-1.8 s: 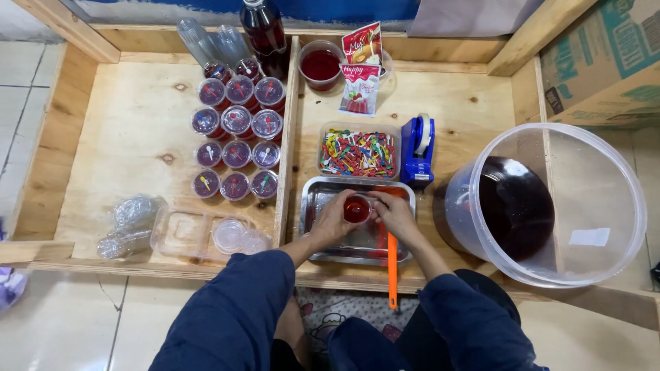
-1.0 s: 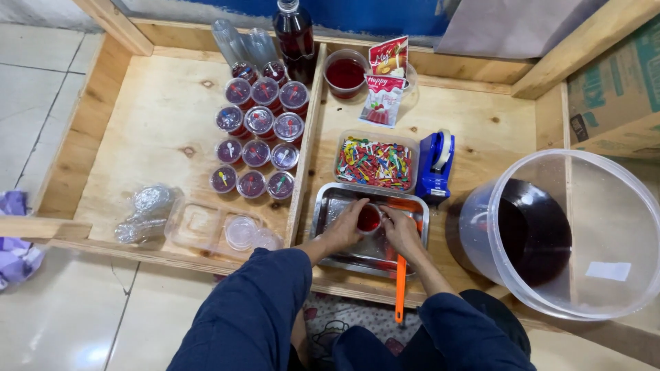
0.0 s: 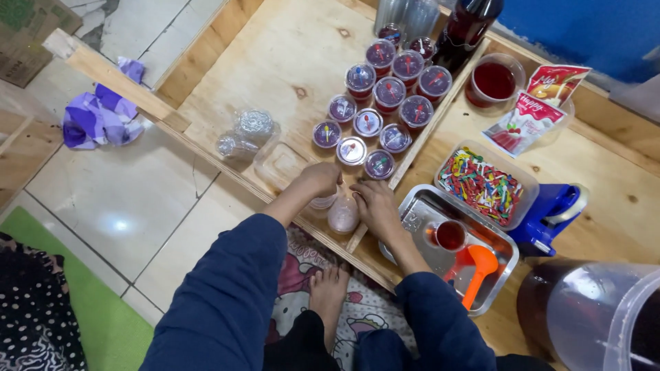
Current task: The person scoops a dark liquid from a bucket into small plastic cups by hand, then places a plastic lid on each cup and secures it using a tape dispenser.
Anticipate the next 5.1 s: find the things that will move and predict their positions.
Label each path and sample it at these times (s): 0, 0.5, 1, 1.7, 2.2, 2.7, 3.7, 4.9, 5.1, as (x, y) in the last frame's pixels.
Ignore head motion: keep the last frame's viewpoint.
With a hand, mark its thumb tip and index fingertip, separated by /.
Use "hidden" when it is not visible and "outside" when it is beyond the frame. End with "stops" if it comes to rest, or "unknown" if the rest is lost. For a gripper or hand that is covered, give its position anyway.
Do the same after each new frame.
small plastic cup of dark red liquid: (450, 236) (450, 236) (450, 236) (454, 237) (450, 230) (451, 232) (458, 243) (456, 247) (460, 248)
clear round plastic lid: (322, 199) (322, 197) (341, 182) (480, 236) (453, 227) (453, 231) (460, 241) stops
left hand: (335, 189)/(339, 184) (316, 190)/(320, 181) (335, 171)/(340, 158) (447, 236)/(452, 223) (442, 234)/(452, 207) (440, 233)/(452, 214) (445, 231)/(454, 222) (449, 244)/(465, 231) (448, 245)/(468, 232)
right hand: (353, 193)/(350, 188) (333, 195)/(332, 192) (339, 199)/(345, 175) (494, 244)/(498, 225) (461, 233)/(463, 215) (460, 234)/(462, 219) (449, 258)/(471, 227) (445, 260)/(466, 231) (452, 258)/(472, 234)

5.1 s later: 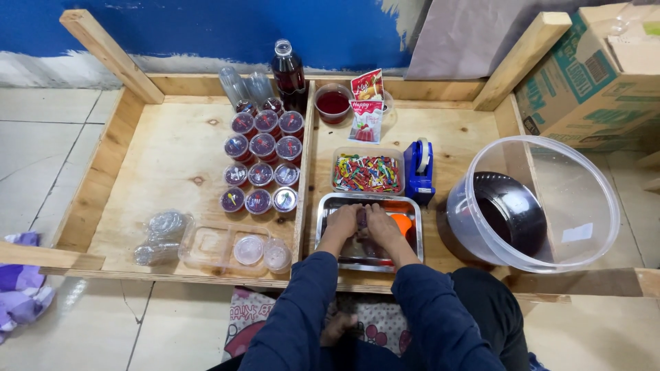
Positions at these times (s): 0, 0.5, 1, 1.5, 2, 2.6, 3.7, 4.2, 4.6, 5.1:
small plastic cup of dark red liquid: (362, 220) (360, 222) (361, 224) (360, 223) (360, 224) (365, 237) (378, 247) (378, 241) stops
clear round plastic lid: (362, 217) (360, 220) (361, 222) (360, 221) (360, 222) (364, 235) (378, 245) (378, 239) stops
left hand: (353, 223)/(362, 205) (352, 227)/(354, 210) (348, 222)/(359, 212) (351, 228)/(357, 216) (350, 222)/(356, 213) (352, 238)/(355, 231) (370, 254)/(374, 233) (369, 247)/(377, 229) (374, 251)/(371, 231) (362, 238)/(372, 228)
right hand: (364, 231)/(367, 206) (363, 238)/(362, 206) (367, 237)/(369, 211) (361, 239)/(361, 208) (362, 239)/(362, 207) (368, 251)/(369, 222) (382, 264)/(379, 232) (377, 258)/(389, 230) (381, 257)/(383, 228) (369, 255)/(383, 230)

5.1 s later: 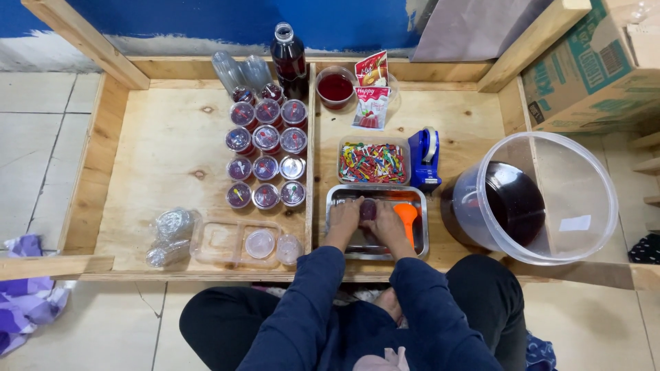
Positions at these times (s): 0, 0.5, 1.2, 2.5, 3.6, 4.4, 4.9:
small plastic cup of dark red liquid: (368, 210) (362, 204) (356, 199) (360, 200) (366, 206) (374, 210) (374, 210)
clear round plastic lid: (368, 208) (362, 202) (355, 196) (360, 197) (367, 204) (374, 209) (374, 209)
left hand: (354, 208)/(364, 198) (353, 216)/(355, 199) (351, 213)/(353, 192) (349, 210)/(351, 192) (356, 218)/(354, 192) (368, 198)/(362, 186) (372, 200)/(362, 185)
right hand: (361, 225)/(375, 200) (368, 216)/(366, 186) (357, 211)/(368, 197) (359, 219)/(370, 196) (360, 219)/(369, 189) (367, 189)/(367, 182) (370, 187)/(375, 181)

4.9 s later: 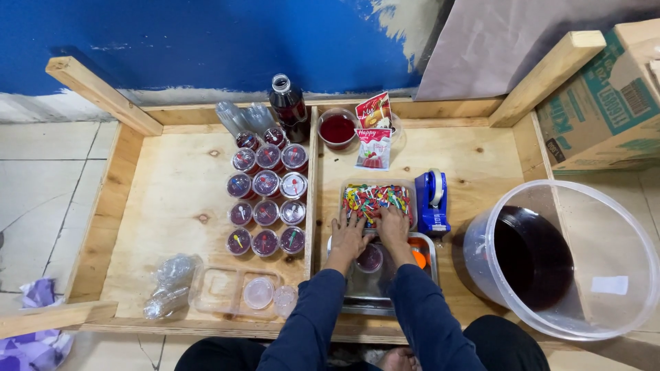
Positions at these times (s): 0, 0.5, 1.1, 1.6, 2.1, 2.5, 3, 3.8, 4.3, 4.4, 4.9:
tiny red plastic spoon: hidden hidden (374, 235) (370, 256) (364, 260) (366, 255) (384, 211) (364, 230) (364, 228) (365, 236) (365, 236)
left hand: (374, 235)/(365, 219) (366, 227)/(366, 210) (375, 232)/(370, 230) (380, 251)/(379, 248) (373, 253)/(371, 251) (370, 252)/(368, 251) (368, 251)/(366, 251) (363, 255)/(366, 241) (362, 252)/(368, 238) (362, 252)/(369, 239) (380, 248)/(383, 237)
right hand: (374, 220)/(379, 213) (379, 213)/(378, 209) (381, 225)/(380, 224) (376, 242)/(378, 240) (373, 245)/(376, 243) (375, 244)/(378, 238) (383, 211)/(388, 201) (366, 231)/(368, 229) (368, 227)/(370, 225) (375, 222)/(377, 220) (440, 210)/(440, 204)

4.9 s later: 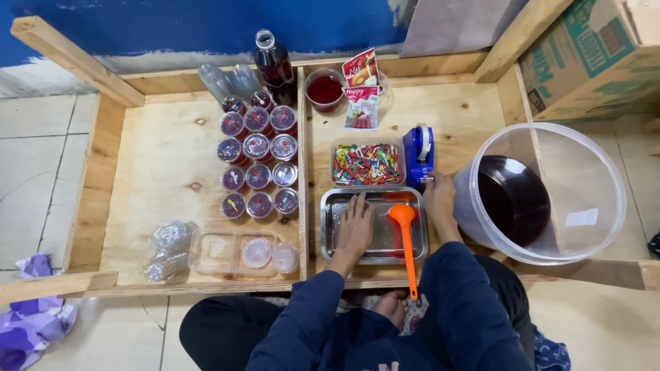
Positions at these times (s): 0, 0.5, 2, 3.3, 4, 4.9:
small plastic cup of dark red liquid: (358, 211) (358, 211) (358, 211) (343, 214) (349, 218) (350, 225)
clear round plastic lid: (358, 210) (358, 210) (358, 210) (343, 213) (349, 216) (350, 224)
tiny red plastic spoon: (357, 206) (357, 206) hidden hidden (349, 213) (349, 222)
strip of clear tape: hidden hidden (394, 203) (347, 211) (351, 216) (352, 222)
left hand: (372, 218)/(374, 207) (404, 205)/(413, 187) (385, 203)/(388, 195) (347, 230)/(350, 217) (345, 231)/(351, 214) (347, 223)/(339, 213)
right hand: (430, 178)/(430, 173) (418, 177)/(421, 176) (406, 197)/(405, 198) (354, 206)/(356, 204) (355, 213)/(363, 210) (360, 219)/(367, 220)

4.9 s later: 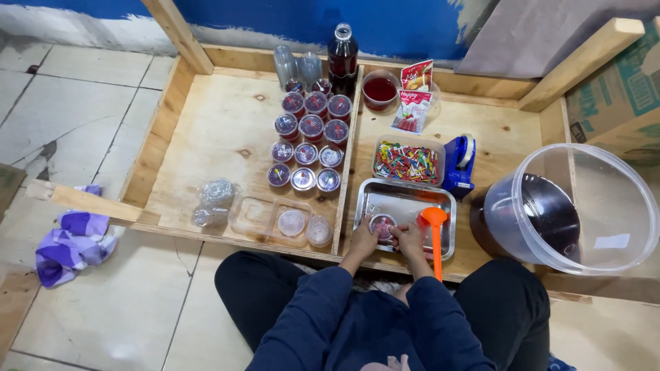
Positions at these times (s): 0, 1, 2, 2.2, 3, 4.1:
small plastic cup of dark red liquid: (383, 229) (341, 202) (338, 175) (339, 175) (336, 170) (336, 170)
clear round plastic lid: (383, 228) (341, 200) (337, 173) (338, 173) (336, 167) (336, 167)
tiny red plastic spoon: (383, 226) (340, 201) (336, 172) (338, 173) (336, 167) (336, 167)
strip of clear tape: (383, 228) (340, 202) (336, 173) (338, 173) (336, 167) (336, 167)
left hand: (379, 228)/(371, 217) (337, 204)/(328, 196) (336, 181)/(328, 174) (338, 179)/(331, 172) (333, 182)/(326, 177) (313, 225)/(315, 220)
right hand: (391, 226)/(397, 229) (356, 196)/(357, 194) (354, 203)/(344, 186) (353, 202)/(345, 185) (353, 201)/(345, 183) (323, 246)/(323, 223)

